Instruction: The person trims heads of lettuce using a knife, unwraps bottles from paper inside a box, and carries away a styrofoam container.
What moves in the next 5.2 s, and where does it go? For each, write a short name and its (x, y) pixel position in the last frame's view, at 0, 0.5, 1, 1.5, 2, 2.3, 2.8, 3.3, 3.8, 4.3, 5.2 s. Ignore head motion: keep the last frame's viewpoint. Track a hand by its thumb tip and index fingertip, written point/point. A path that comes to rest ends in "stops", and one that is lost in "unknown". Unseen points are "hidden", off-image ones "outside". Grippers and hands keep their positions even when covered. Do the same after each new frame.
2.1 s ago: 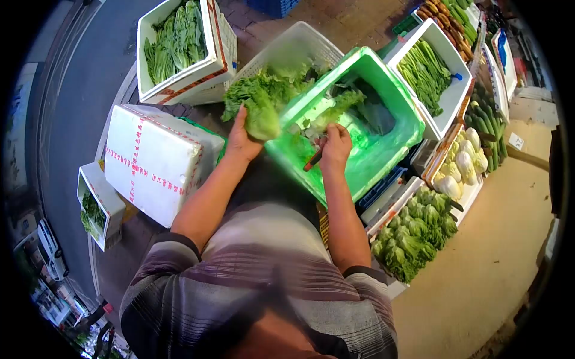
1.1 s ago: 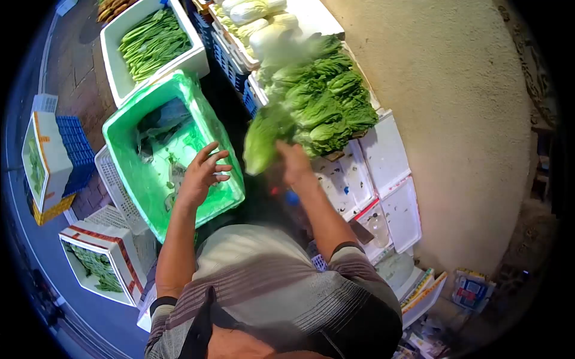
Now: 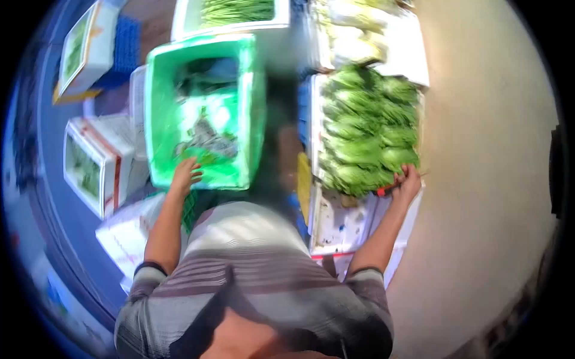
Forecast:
knife with red and black handle: (388, 188) (331, 183) (269, 176) (257, 160) (291, 140) (301, 164) (311, 187) (317, 200) (372, 163) stops
green plastic liner bag: (205, 115) (206, 115) (204, 119) (184, 130) (153, 143) (164, 136) (148, 165) (170, 140) (156, 149) (158, 149) (155, 141)
clear ribbed plastic bottle: hidden hidden hidden hidden hidden hidden hidden hidden hidden (201, 112) (189, 116)
crumpled newspaper wrapper: (207, 141) (207, 141) (207, 141) (207, 141) (207, 141) (207, 141) (207, 141) (207, 141) (207, 141) (207, 111) (204, 116)
left hand: (194, 158)/(195, 159) (155, 180)/(150, 185) (158, 179)/(164, 184) (147, 183)/(150, 186) (91, 189)/(95, 185) (86, 206)/(92, 195) (76, 216)/(82, 205) (77, 190)/(82, 176) (94, 207)/(97, 191) (115, 234)/(122, 218) (142, 179)/(146, 173)
right hand: (410, 166)/(407, 166) (253, 161)/(263, 151) (236, 165)/(238, 166) (197, 138)/(191, 139) (165, 139)/(165, 128) (200, 140)/(207, 135) (180, 189)/(188, 183) (317, 169)/(317, 171) (315, 117)/(327, 109) (201, 128)/(209, 105) (192, 117)/(197, 106)

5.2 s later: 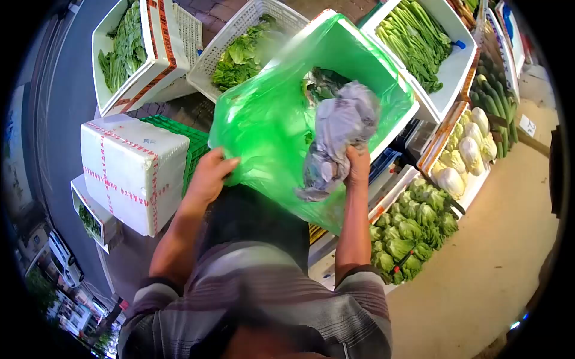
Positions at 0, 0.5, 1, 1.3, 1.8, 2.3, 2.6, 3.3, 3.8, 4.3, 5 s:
green plastic liner bag: (283, 126) (315, 135) (322, 112) (300, 100) (309, 102) (314, 99) (315, 89) (311, 83) stops
clear ribbed plastic bottle: (340, 136) (405, 214) (369, 212) (352, 205) (357, 218) (362, 230) (360, 227) (312, 192) (296, 190) (296, 204) (294, 204)
crumpled newspaper wrapper: (338, 139) (402, 209) (363, 202) (350, 195) (354, 208) (359, 227) (356, 221) (311, 184) (292, 190) (288, 180) (277, 168)
left hand: (234, 161)/(239, 153) (289, 199)/(285, 187) (342, 77)/(336, 35) (245, 33)/(252, 24) (206, 55)/(194, 31) (296, 177)/(296, 171) (249, 63)/(249, 61) (320, 189)/(318, 155) (300, 176)/(305, 167) unknown
right hand: (349, 147)/(351, 134) (416, 227)/(410, 209) (383, 229)/(376, 212) (370, 213)/(357, 199) (375, 226)/(363, 212) (376, 241)/(363, 226) (376, 241)/(365, 225) (337, 189)/(334, 182) (303, 175)/(311, 176) (323, 179)/(332, 168) (349, 182)/(345, 181)

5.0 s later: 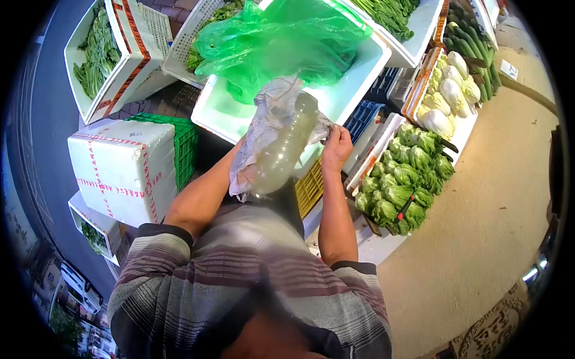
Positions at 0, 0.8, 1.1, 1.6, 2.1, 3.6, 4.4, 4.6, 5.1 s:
clear ribbed plastic bottle: (283, 153) (283, 155) (282, 139) (281, 139) (271, 145) (309, 141) (353, 116) (359, 118) (380, 103)
crumpled newspaper wrapper: (262, 130) (256, 151) (251, 136) (258, 136) (253, 135) (269, 104) (275, 110) (259, 116) (259, 116)
right hand: (334, 127)/(329, 128) (303, 106)/(296, 109) (321, 112)/(296, 106) (305, 130)/(290, 127) (301, 118)/(293, 115) (339, 135)/(351, 121) (396, 130)/(412, 119) (402, 123)/(414, 113) (420, 101)/(428, 88)

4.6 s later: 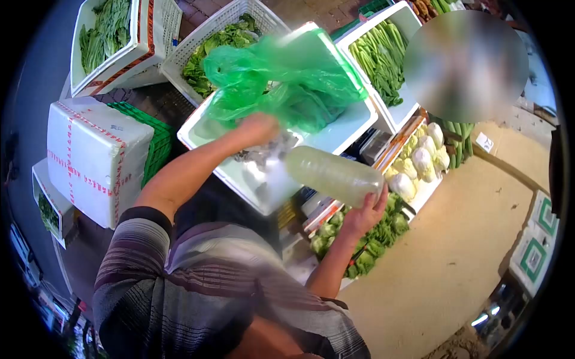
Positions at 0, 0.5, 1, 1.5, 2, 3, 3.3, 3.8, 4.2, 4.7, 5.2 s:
green plastic liner bag: (283, 83) (280, 83) (281, 102) (285, 98) (289, 97) (285, 105) (278, 103) (292, 75) (308, 81) (297, 93) (297, 93)
clear ribbed plastic bottle: (334, 177) (356, 167) (345, 114) (282, 118) (276, 109) (276, 109) (276, 109) hidden hidden hidden hidden
yellow-green plastic bottle: hidden hidden hidden hidden (304, 93) (323, 87) (374, 104) (406, 166) (375, 170) (290, 171) (275, 172)
dark damp newspaper wrapper: hidden hidden (307, 90) (307, 90) (301, 87) (309, 87) (358, 80) (387, 131) (360, 168) (272, 174) (247, 177)
left hand: (273, 134)/(267, 132) (290, 113)/(284, 93) (291, 150)/(286, 141) (285, 153)/(281, 150) (293, 147)/(290, 140) (296, 151)/(292, 150) (296, 145)/(291, 144) (352, 84)/(345, 81) (320, 122)/(322, 108) (262, 160)/(263, 153) (268, 172)/(265, 151)
right hand: (372, 192)/(384, 184) (393, 175)/(402, 163) (373, 120)/(388, 105) (276, 109)/(271, 103) (297, 100)/(305, 83) (321, 93)/(337, 82) (376, 114)/(395, 104) (426, 184)/(427, 165) (381, 178)/(393, 166) (310, 169)/(307, 156) (290, 166)/(285, 158)

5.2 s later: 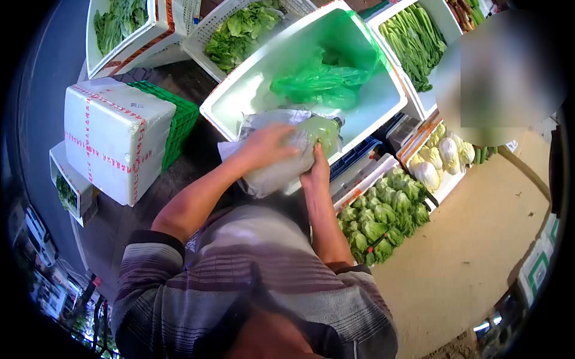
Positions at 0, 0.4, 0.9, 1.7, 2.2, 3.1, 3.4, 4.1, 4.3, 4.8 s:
yellow-green plastic bottle: (301, 151) (302, 151) (317, 142) (291, 153) (297, 151) (282, 136) (276, 120) (271, 89) (265, 80) (249, 64)
dark damp newspaper wrapper: (272, 154) (279, 148) (296, 136) (274, 171) (273, 172) (270, 170) (260, 158) (275, 168) (267, 161) (274, 153)
left hand: (295, 150)/(292, 128) (279, 161)/(277, 156) (268, 152)/(265, 150) (293, 154)/(298, 141) (277, 149)/(286, 143) (269, 119)/(277, 115) (262, 112)/(272, 115) (264, 84)/(267, 72) (255, 75)/(258, 63) (233, 61)/(240, 44)
right hand: (318, 145)/(312, 137) (324, 141)/(318, 135) (349, 138)/(342, 128) (314, 149)/(301, 139) (330, 111)/(325, 107) (290, 149)/(296, 142) (279, 148)/(292, 140) (275, 173)/(279, 170) (277, 164)/(282, 162) (296, 133)/(309, 121)

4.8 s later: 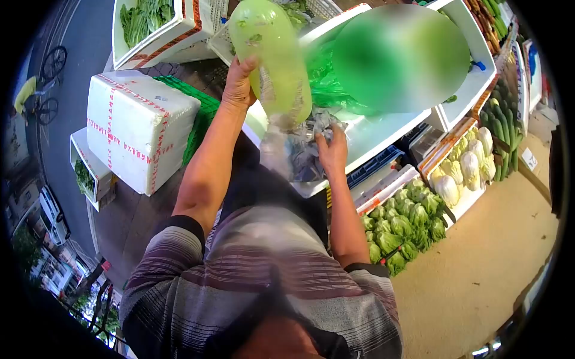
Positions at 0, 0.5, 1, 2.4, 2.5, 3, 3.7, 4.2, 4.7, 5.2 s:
green plastic liner bag: (331, 79) (342, 76) (352, 73) (359, 80) (356, 76) (358, 78) (356, 80) (354, 83) (363, 75) (367, 77)
white styrofoam box: (332, 103) (332, 103) (332, 103) (331, 96) (331, 93) (327, 96) (321, 100) (327, 104) (336, 101) (338, 100)
clear ribbed plastic bottle: hidden hidden hidden (353, 63) (353, 64) (347, 64) (333, 69) (340, 72) (354, 69) (358, 71)
yellow-green plastic bottle: (272, 63) (272, 77) (289, 86) (332, 80) (327, 80) (323, 80) (308, 86) (313, 88) (332, 86) (337, 87)
crumpled newspaper wrapper: (323, 121) (323, 121) (323, 121) (323, 121) (308, 118) (302, 119) (280, 125) (290, 130) (319, 129) (321, 132)
dark damp newspaper wrapper: (295, 154) (291, 147) (318, 135) (318, 135) (284, 128) (276, 126) (258, 138) (266, 139) (290, 134) (296, 135)
left hand: (256, 58)/(263, 43) (263, 73)/(261, 59) (284, 76)/(285, 65) (268, 71)/(255, 64) (267, 76)/(255, 65) (267, 80)/(262, 68) (263, 80)/(261, 73) (266, 79)/(263, 70) stops
right hand: (318, 135)/(331, 125) (278, 138)/(281, 133) (355, 93)/(363, 77) (389, 144)/(398, 147) (370, 144)/(377, 147) (362, 146)/(369, 148) (362, 143)/(363, 148) (365, 144)/(365, 152) (366, 145)/(372, 150) (367, 145)/(372, 151)

